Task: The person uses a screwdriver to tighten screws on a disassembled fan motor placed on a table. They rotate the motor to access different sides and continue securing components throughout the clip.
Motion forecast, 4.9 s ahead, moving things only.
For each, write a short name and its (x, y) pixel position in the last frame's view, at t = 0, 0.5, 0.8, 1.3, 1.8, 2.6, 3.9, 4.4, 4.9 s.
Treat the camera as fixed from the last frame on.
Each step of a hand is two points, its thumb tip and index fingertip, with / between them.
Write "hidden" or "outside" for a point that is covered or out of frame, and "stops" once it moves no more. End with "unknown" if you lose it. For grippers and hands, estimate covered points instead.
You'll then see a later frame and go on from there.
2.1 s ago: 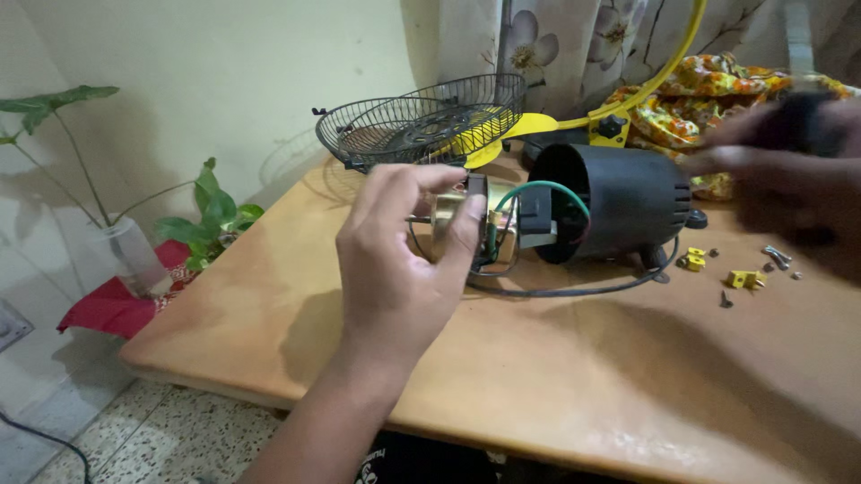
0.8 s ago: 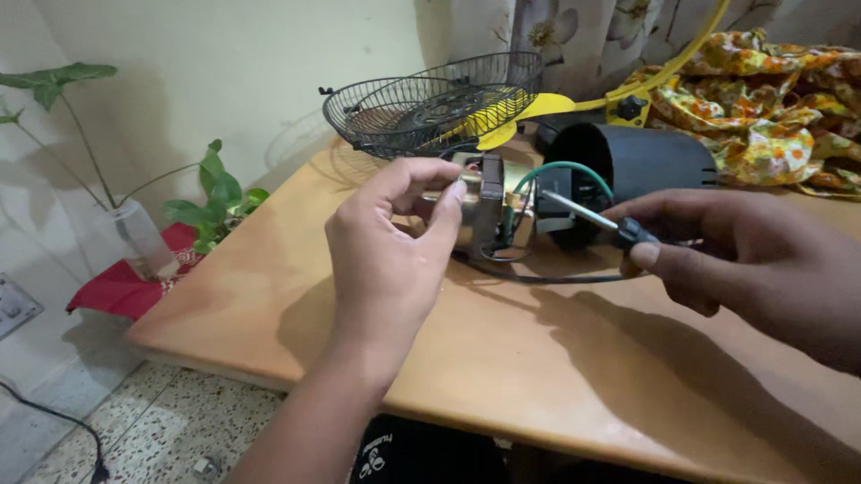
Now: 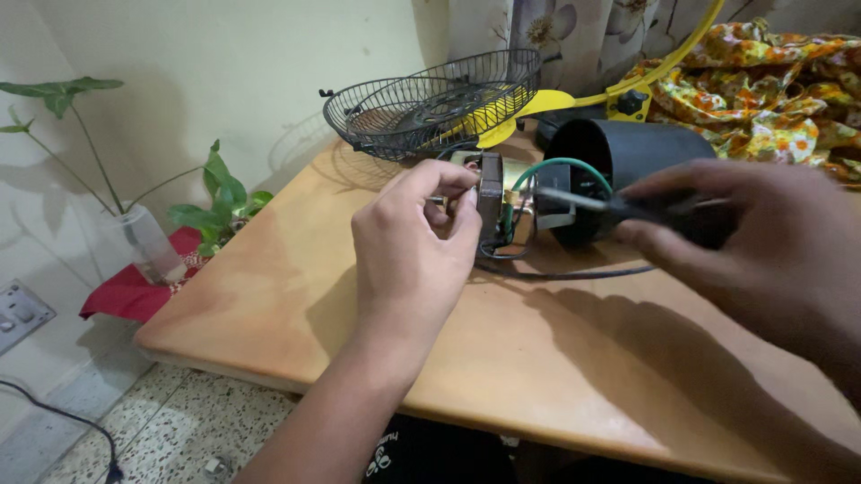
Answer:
black-handled screwdriver: (632, 212) (617, 216) (605, 215) (585, 226) (572, 231) (584, 218) (598, 200) stops
left hand: (472, 196)/(468, 175) (478, 199)/(471, 190) (472, 197)/(474, 174) (481, 196)/(471, 185) (486, 207)/(469, 207) (487, 207)/(465, 213) (442, 183)/(437, 159) (455, 196)/(444, 187) (461, 201)/(457, 186)
right hand: (623, 234)/(631, 202) (618, 238)/(622, 204) (614, 244)/(614, 198) (596, 253)/(600, 214) (578, 257)/(592, 224) (592, 241)/(591, 203) (624, 209)/(640, 198) (623, 208)/(639, 201) (620, 215)/(637, 203)

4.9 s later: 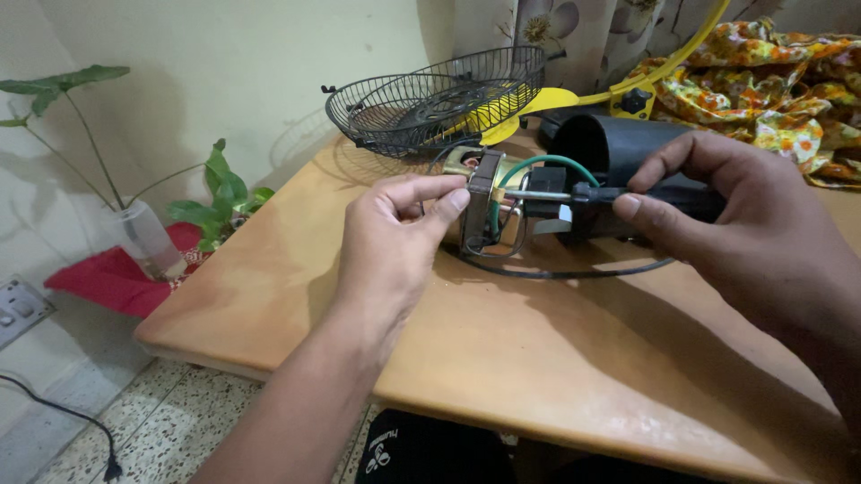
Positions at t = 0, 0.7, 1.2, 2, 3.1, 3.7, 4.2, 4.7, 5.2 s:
black-handled screwdriver: (600, 198) (604, 204) (605, 205) (603, 210) (604, 205) (605, 211) (602, 220) (606, 204) (604, 214)
right hand: (624, 214)/(642, 203) (634, 225)/(648, 179) (653, 206)/(646, 193) (652, 214)/(649, 221) (634, 237)/(655, 204) (650, 235)/(670, 204) (646, 206)/(658, 254) (642, 226)/(660, 217) (641, 235)/(655, 208)

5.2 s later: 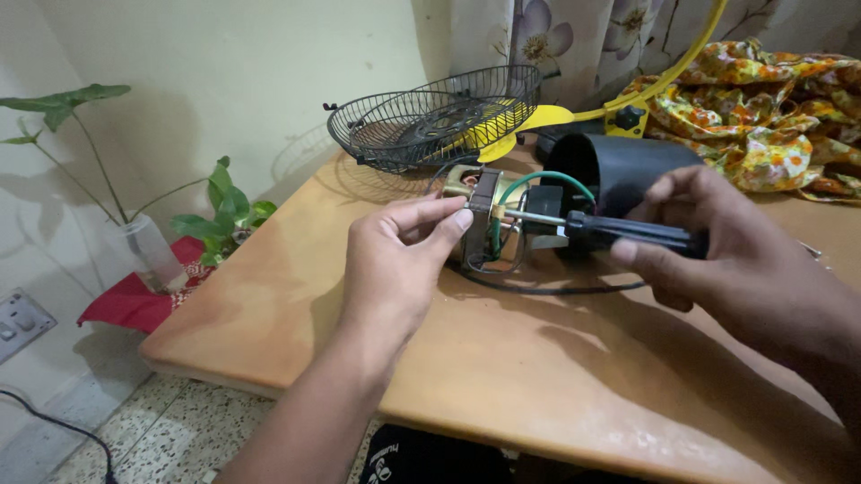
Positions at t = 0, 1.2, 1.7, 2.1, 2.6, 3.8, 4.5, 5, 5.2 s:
right hand: (635, 247)/(648, 220) (624, 262)/(643, 230) (641, 222)/(641, 257) (619, 265)/(635, 223) (623, 229)/(636, 261) (617, 240)/(620, 228) (621, 260)/(632, 219) (596, 256)/(607, 223) (603, 252)/(614, 229)

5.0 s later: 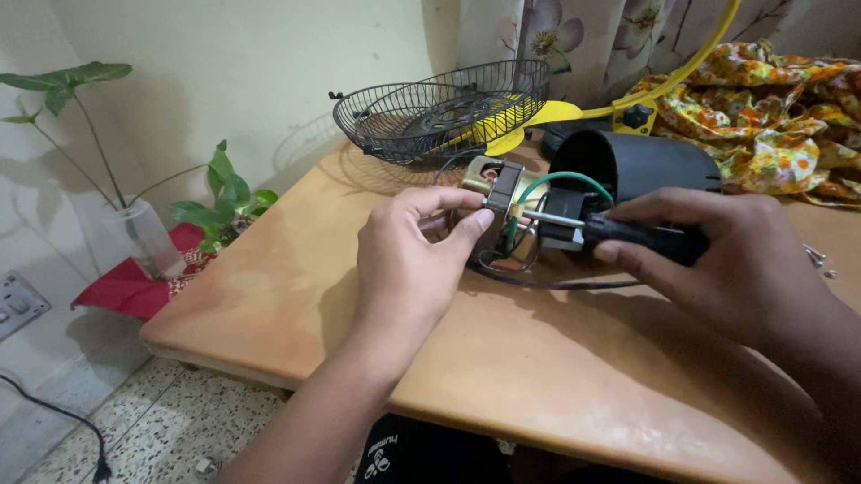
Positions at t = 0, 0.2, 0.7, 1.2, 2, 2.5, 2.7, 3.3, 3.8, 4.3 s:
black-handled screwdriver: (613, 231) (615, 232) (611, 223) (609, 226) (611, 229) (612, 229) (611, 228) (621, 231) (733, 145) (682, 300)
left hand: (482, 217)/(476, 206) (487, 213)/(481, 197) (481, 212)/(476, 199) (480, 210)/(475, 196) (480, 216)/(474, 203) (483, 213)/(474, 199) (483, 212)/(475, 197) (484, 212)/(476, 197) (496, 214)/(451, 128) (478, 230)/(476, 127)
right hand: (602, 254)/(614, 222) (609, 250)/(620, 228) (619, 254)/(625, 210) (617, 236)/(616, 224) (616, 259)/(641, 216) (610, 252)/(620, 224) (614, 249)/(611, 229) (622, 253)/(627, 218) (737, 170)/(729, 137) (700, 336)/(691, 301)

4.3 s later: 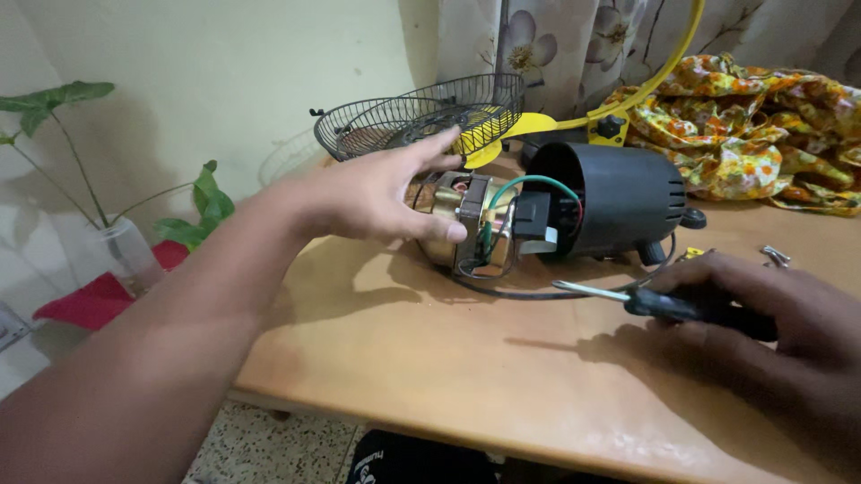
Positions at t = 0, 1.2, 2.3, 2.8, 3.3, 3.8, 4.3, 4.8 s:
black-handled screwdriver: (659, 305) (600, 239) (596, 262) (655, 183) (648, 191) (650, 187) (652, 191) (545, 232)
brass-coloured fan motor: (476, 222) (447, 187) (472, 219) (467, 206) (475, 199) (490, 225) (482, 221) (480, 222)
black plastic motor housing: (608, 199) (594, 197) (608, 192) (599, 197) (600, 200) (599, 196) (604, 198) (618, 180)
left hand: (458, 242)/(455, 140) (467, 236)/(416, 153) (492, 251)/(434, 177) (489, 254)/(434, 170) (476, 257)/(452, 161) (519, 285)/(479, 194) (496, 259)/(477, 170) (479, 246)/(464, 163)
right hand: (677, 340)/(668, 306) (592, 258)/(570, 216) (579, 281)/(573, 265) (621, 198)/(602, 158) (618, 196)/(621, 147) (619, 196)/(624, 149) (621, 192)/(621, 151) (508, 253)/(529, 171)

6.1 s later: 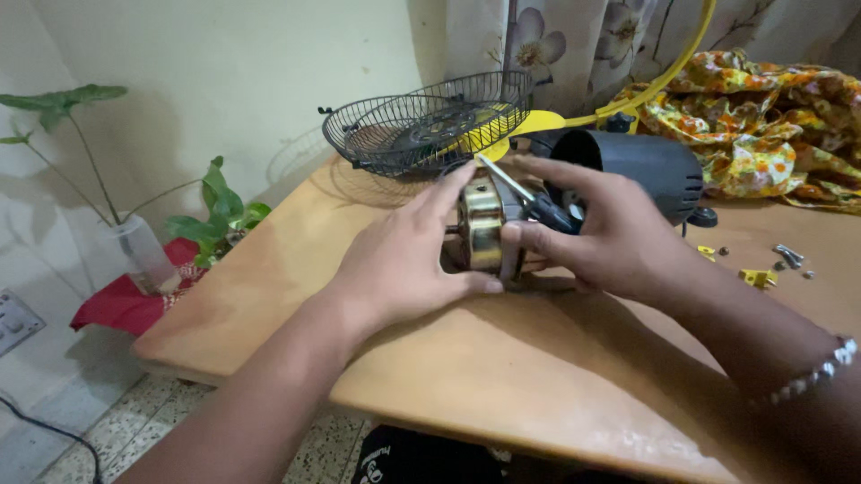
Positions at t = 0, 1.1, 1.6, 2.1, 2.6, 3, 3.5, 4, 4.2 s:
black-handled screwdriver: (543, 211) (613, 179) (550, 222) (712, 136) outside (844, 219) (595, 170) (573, 180) (562, 188)
brass-coloured fan motor: (500, 225) (526, 196) (488, 213) stops
silver screw: hidden hidden hidden hidden hidden hidden (536, 208) (518, 199) (513, 200)
left hand: (499, 290)/(472, 159) (529, 248)/(488, 136) (477, 261)/(455, 167) (486, 248)/(475, 170) (486, 245)/(473, 171) (482, 242)/(472, 173) (479, 229)/(468, 189) (475, 236)/(481, 207) (480, 260)/(482, 216)
right hand: (510, 230)/(515, 169) (568, 199)/(561, 178) (516, 255)/(504, 215) (671, 149)/(655, 123) (758, 186)/(769, 187) (755, 200)/(763, 203) (548, 206)/(559, 206) (531, 202)/(542, 185) (529, 208)/(537, 189)

